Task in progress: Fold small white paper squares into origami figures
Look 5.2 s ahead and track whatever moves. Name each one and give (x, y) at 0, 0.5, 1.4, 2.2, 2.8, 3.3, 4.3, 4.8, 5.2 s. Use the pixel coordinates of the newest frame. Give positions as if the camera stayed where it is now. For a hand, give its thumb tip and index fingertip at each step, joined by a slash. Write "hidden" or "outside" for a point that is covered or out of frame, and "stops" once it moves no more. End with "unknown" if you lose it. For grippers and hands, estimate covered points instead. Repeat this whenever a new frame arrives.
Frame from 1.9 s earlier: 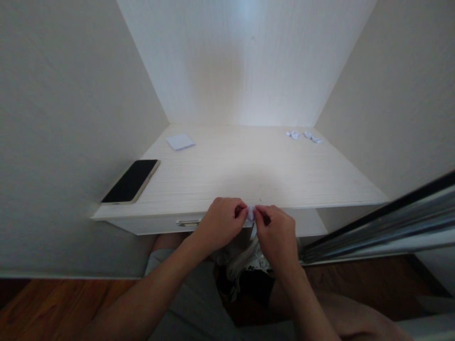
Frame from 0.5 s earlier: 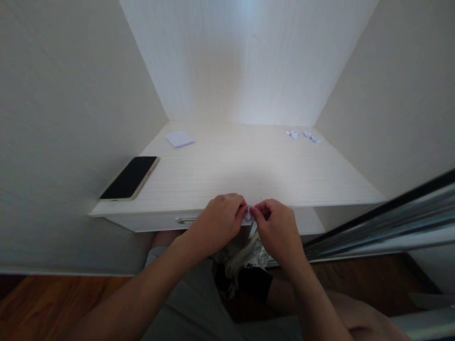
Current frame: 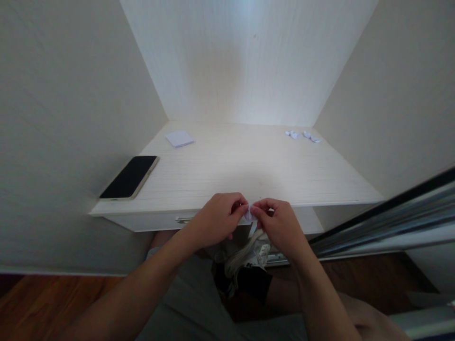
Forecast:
small white origami boat: (248, 214) (248, 217) (249, 211) (242, 219) (243, 215) (244, 212) (245, 214) (247, 203) (248, 189)
left hand: (249, 208)/(248, 215) (246, 210)/(244, 218) (246, 213)/(248, 216) (246, 214)/(241, 223) (243, 211)/(240, 220) (242, 208)/(241, 215) (238, 211)/(243, 212) (239, 201)/(244, 203) (243, 186)/(245, 189)
right hand: (252, 209)/(250, 214) (252, 210)/(250, 215) (257, 209)/(253, 209) (249, 222)/(242, 226) (249, 215)/(246, 220) (249, 211)/(247, 216) (252, 209)/(246, 212) (257, 203)/(248, 204) (259, 186)/(249, 188)

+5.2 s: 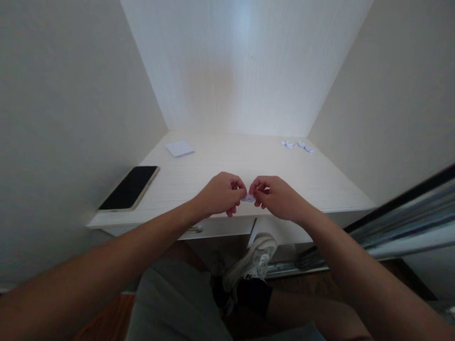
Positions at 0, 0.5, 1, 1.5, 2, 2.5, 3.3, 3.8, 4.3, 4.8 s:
small white origami boat: (249, 198) (248, 188) (251, 185) (255, 186) (257, 190) (268, 199) (268, 214) (266, 215) (276, 218) (285, 260)
left hand: (243, 196)/(246, 198) (247, 185)/(247, 190) (249, 183)/(250, 187) (251, 183)/(254, 187) (249, 188)/(253, 188) (258, 212)/(264, 206) (257, 222)/(269, 215) (262, 227)/(269, 218) (264, 222)/(279, 213) (270, 258)/(281, 274)
right hand: (258, 195)/(249, 197) (254, 190)/(251, 189) (260, 187)/(254, 191) (261, 190)/(260, 192) (270, 191)/(263, 198) (281, 200)/(273, 204) (279, 223)/(268, 219) (277, 220)/(267, 219) (286, 242)/(281, 218) (297, 273)/(281, 247)

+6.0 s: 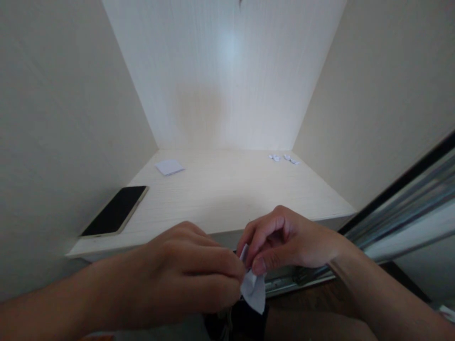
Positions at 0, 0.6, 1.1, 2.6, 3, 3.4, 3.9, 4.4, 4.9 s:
small white origami boat: (252, 284) (242, 283) (222, 295) (227, 284) (239, 221) (250, 214) (253, 213) (261, 203) (259, 202)
left hand: (244, 284)/(233, 297) (207, 322)/(221, 322) (185, 328)/(201, 335) (209, 297)/(201, 324) (226, 242)/(236, 245) (234, 227)/(240, 209) (242, 216)/(248, 211) (248, 211)/(252, 212) (245, 210)/(252, 211)
right hand: (257, 283)/(248, 268) (256, 301)/(260, 287) (237, 304)/(226, 318) (231, 283)/(223, 286) (249, 241)/(247, 226) (264, 224)/(259, 230) (273, 215)/(268, 223) (274, 216)/(266, 214) (272, 218)/(261, 215)

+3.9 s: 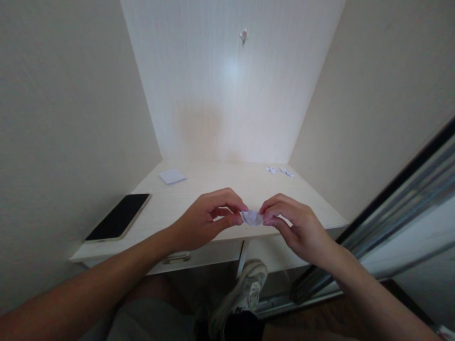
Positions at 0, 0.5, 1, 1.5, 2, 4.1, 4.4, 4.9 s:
small white origami boat: (252, 218) (259, 210) (257, 208) (253, 212) (249, 211) (234, 238) (229, 254) (231, 244)
left hand: (242, 220)/(248, 216) (247, 217)/(251, 217) (245, 216)/(251, 216) (242, 217)/(250, 220) (249, 225)/(251, 207) (224, 246)/(230, 250) (228, 253)/(229, 256) (227, 250)/(229, 247)
right hand: (269, 219)/(264, 226) (270, 221)/(263, 219) (268, 224)/(259, 220) (267, 219)/(254, 219) (261, 213)/(257, 219) (250, 258)/(239, 263) (247, 260)/(233, 266) (250, 246)/(237, 260)

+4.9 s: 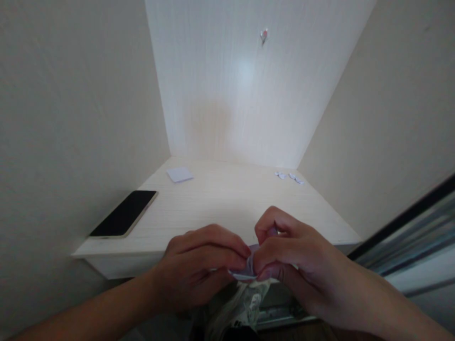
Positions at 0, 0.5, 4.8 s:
small white origami boat: (248, 265) (240, 262) (299, 187)
left hand: (244, 272)/(248, 270) (247, 261)/(250, 261) unknown
right hand: (269, 269)/(257, 287) (253, 262)/(256, 270) outside

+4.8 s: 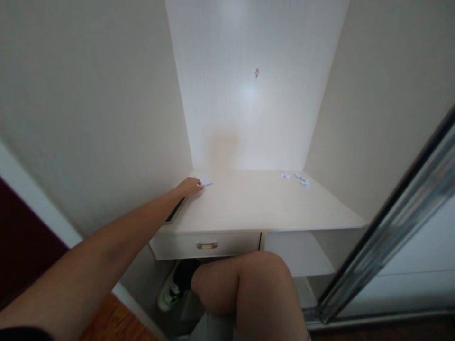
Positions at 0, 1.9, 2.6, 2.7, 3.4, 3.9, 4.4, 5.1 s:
white paper square: hidden (232, 185) (237, 204) (237, 202) (240, 187) stops
right hand: (141, 330)/(130, 328) (213, 272)/(207, 265) (243, 215)/(238, 213) (244, 209)/(239, 208) (243, 186)/(244, 184) stops

